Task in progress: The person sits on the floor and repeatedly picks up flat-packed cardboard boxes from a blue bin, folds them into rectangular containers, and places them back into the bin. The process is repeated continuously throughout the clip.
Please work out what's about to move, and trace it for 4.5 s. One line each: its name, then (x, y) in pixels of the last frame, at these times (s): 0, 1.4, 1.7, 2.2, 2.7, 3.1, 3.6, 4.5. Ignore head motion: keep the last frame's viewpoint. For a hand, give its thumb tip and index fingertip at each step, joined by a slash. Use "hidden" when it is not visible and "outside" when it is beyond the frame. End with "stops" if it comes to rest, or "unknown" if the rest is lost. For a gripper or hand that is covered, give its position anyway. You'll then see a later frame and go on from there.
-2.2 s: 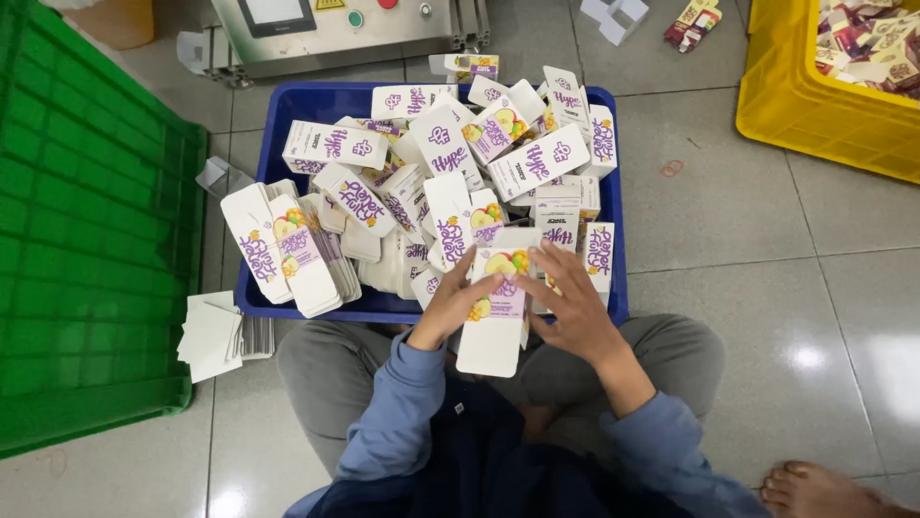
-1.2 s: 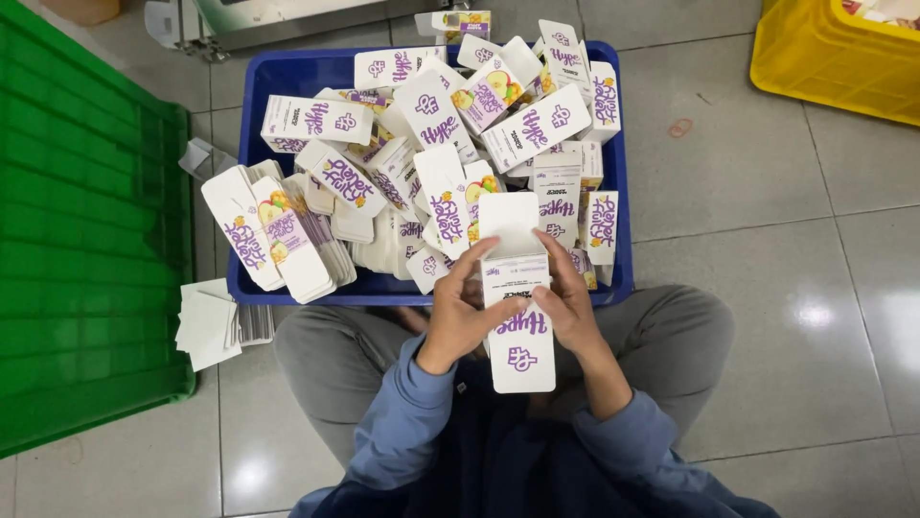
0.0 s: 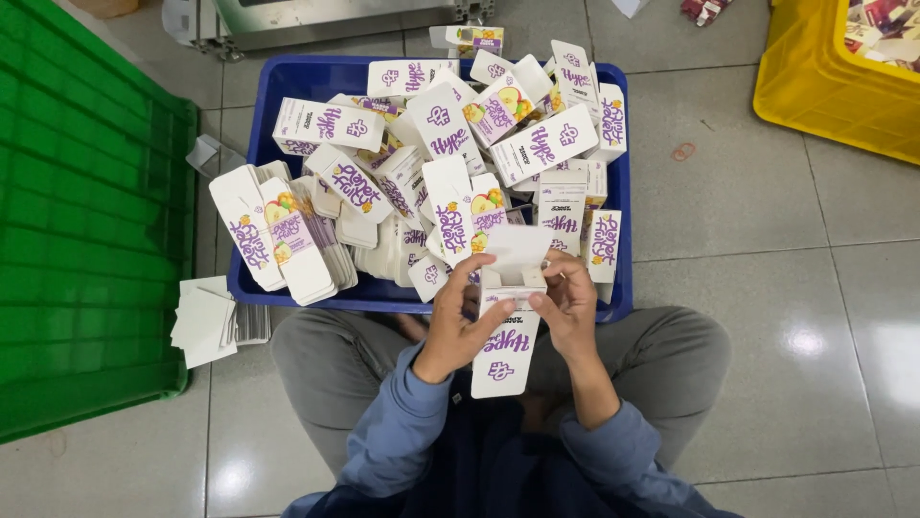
white and purple Hype carton: (509, 311) (501, 262) (498, 261) (500, 261) (500, 271) (497, 272) (499, 276) (514, 250)
left hand: (512, 303)/(492, 263) (516, 272)/(474, 201) (511, 272)/(474, 203) (521, 269)/(482, 199) (521, 276)/(492, 217) (519, 281)/(492, 222) (519, 281)/(492, 232) (440, 319)/(398, 286)
right hand: (531, 293)/(547, 278) (517, 242)/(508, 228) (512, 235)/(496, 224) (497, 244)/(500, 218) (497, 249)/(510, 234) (497, 248)/(509, 241) (501, 247)/(502, 239) (474, 306)/(497, 260)

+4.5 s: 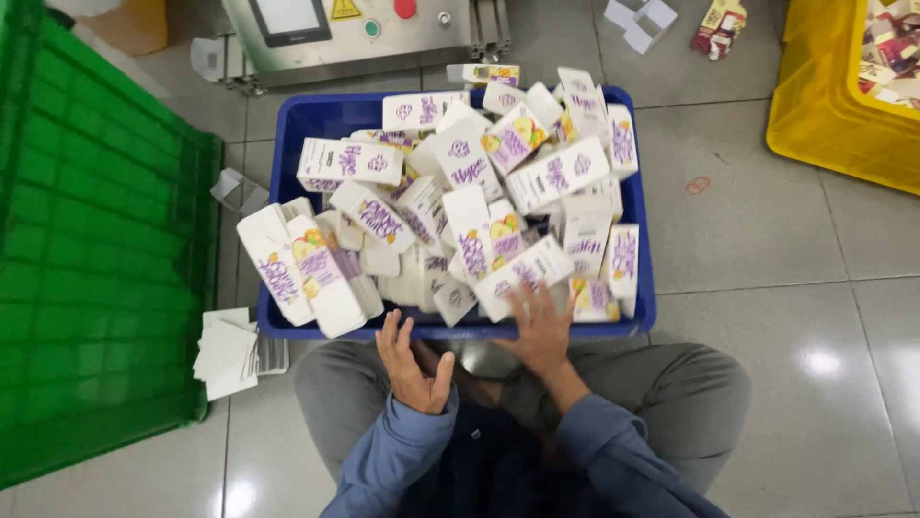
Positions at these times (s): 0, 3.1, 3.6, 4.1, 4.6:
white and purple Hype carton: (523, 278) (526, 249) (529, 174) (581, 171) (581, 171)
fruit-printed carton with open flaps: (482, 233) (482, 233) (482, 233) (482, 233) (500, 251)
left hand: (453, 349)/(411, 316) outside (242, 387)/(239, 381) (283, 361)/(257, 377) (296, 362)/(280, 377)
right hand: (484, 333)/(508, 288) (465, 279)/(461, 288) (554, 188)/(560, 178) (473, 313)/(459, 309) (461, 299)/(464, 251)

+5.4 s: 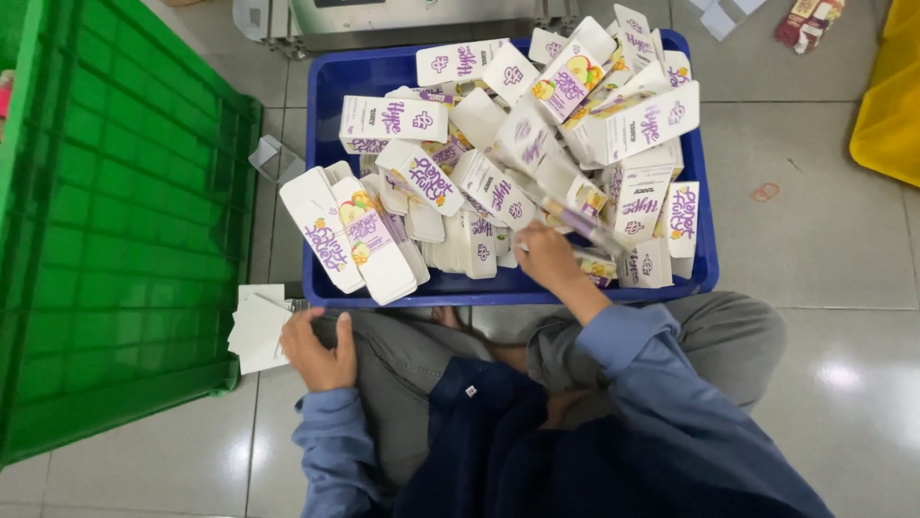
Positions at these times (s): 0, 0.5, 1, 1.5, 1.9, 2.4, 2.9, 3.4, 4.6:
white and purple Hype carton: (394, 121) (394, 121) (394, 121) (394, 121) (394, 121) (394, 121) (384, 124) (497, 11) (577, 161)
left hand: (348, 313)/(325, 312) (373, 286)/(352, 281) stops
right hand: (519, 250)/(518, 244) (579, 224)/(565, 218) (628, 144)/(628, 137) (540, 175)/(550, 147) (536, 237)/(525, 232) (548, 259)/(535, 256) (410, 162)/(398, 83) (499, 81)/outside (454, 174)/(425, 167)

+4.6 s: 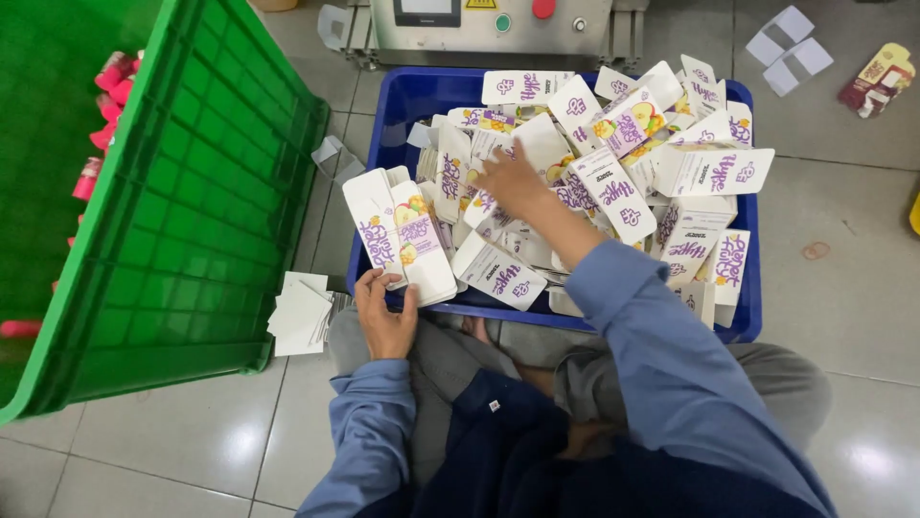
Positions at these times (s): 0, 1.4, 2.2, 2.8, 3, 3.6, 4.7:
bundle of flat cartons: hidden hidden (565, 113) (549, 380) (547, 400) (579, 397) (574, 350)
left hand: (413, 287)/(400, 281) (408, 288)/(391, 281) (401, 293)/(388, 289) (538, 385)/(527, 359) (525, 395)/(515, 367) (556, 389)/(546, 358) (557, 354)/(544, 299)
right hand: (504, 193)/(477, 183) (461, 218)/(465, 188) (595, 160)/(596, 122) (591, 386)/(583, 359) (593, 406)/(586, 373) (632, 396)/(626, 394) (656, 264)/(660, 277)

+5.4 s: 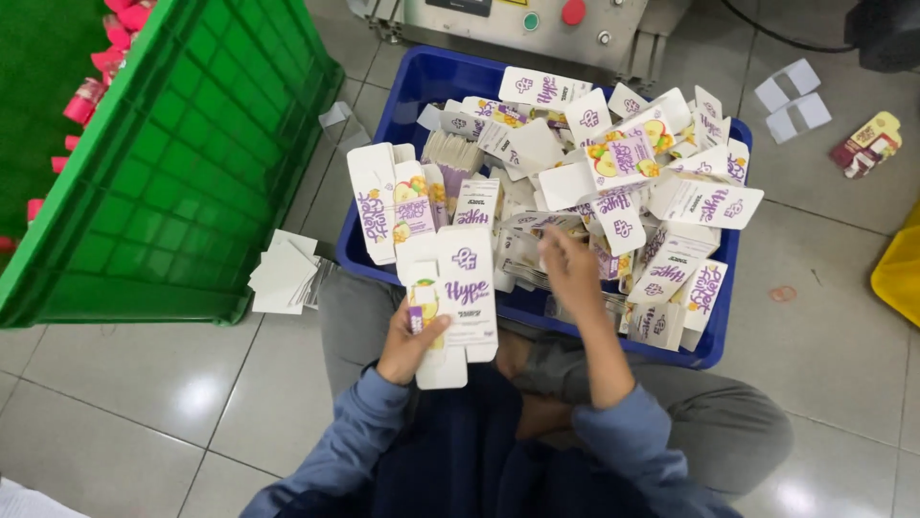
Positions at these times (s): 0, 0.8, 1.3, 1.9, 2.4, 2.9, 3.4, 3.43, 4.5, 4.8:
bundle of flat cartons: (450, 302) (511, 267) (494, 277) (472, 147) (486, 160) stops
white and purple Hype carton: hidden hidden (536, 274) (623, 258) (570, 273) (556, 270) (573, 254) (573, 254) (558, 260) (565, 283)
left hand: (455, 323)/(439, 297) (509, 278)/(501, 239) (506, 268)/(519, 251) (514, 157)/(455, 146) (585, 321)/(568, 241) (583, 315)/(536, 233) (563, 298)/(538, 226) (562, 297)/(540, 227) (562, 290)/(548, 269) (569, 285)/(560, 289)
right hand: (541, 245)/(545, 226) (486, 307)/(536, 248) (539, 297)/(525, 253) (671, 286)/(607, 237) (562, 334)/(574, 250) (556, 330)/(564, 277) (565, 279)/(575, 254) (563, 280)/(572, 259) (608, 270)/(626, 256) (572, 286)/(580, 275)

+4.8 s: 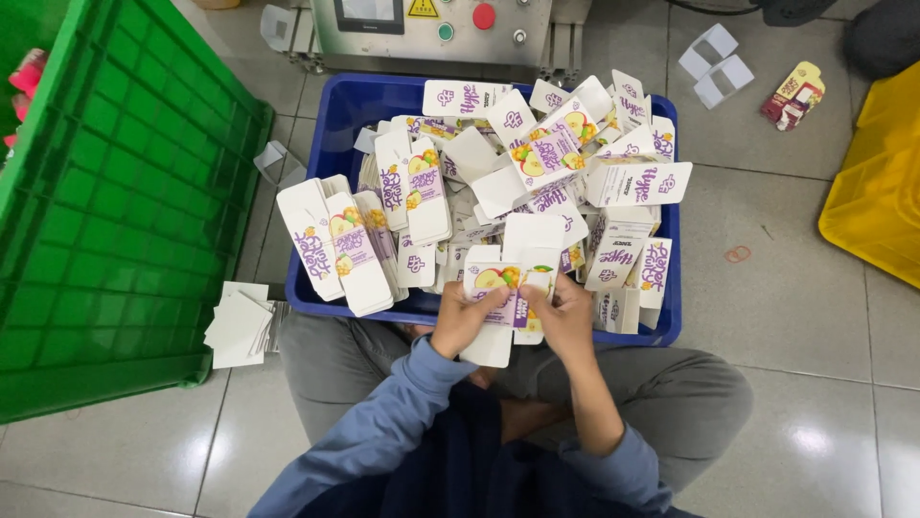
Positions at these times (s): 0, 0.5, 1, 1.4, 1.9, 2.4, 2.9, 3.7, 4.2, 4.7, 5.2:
white and purple Hype carton: (513, 291) (550, 240) (498, 260) (523, 289) (521, 304) (520, 327) (509, 321) stops
left hand: (516, 293)/(509, 298) (495, 311)/(489, 253) (517, 295)/(474, 236) (490, 277)/(487, 231) (514, 317)/(501, 245) (518, 317)/(511, 297) (509, 291)/(483, 246) (516, 349)/(503, 259) (511, 352)/(501, 265) stops
right hand: (521, 292)/(527, 279) (585, 258)/(567, 255) (543, 306)/(523, 317) (531, 297)/(552, 253) (545, 306)/(555, 257) (546, 313)/(545, 308) (535, 293)/(563, 269) (531, 288)/(532, 271) (531, 289)/(527, 271) (539, 292)/(528, 274) (520, 305)/(520, 273)

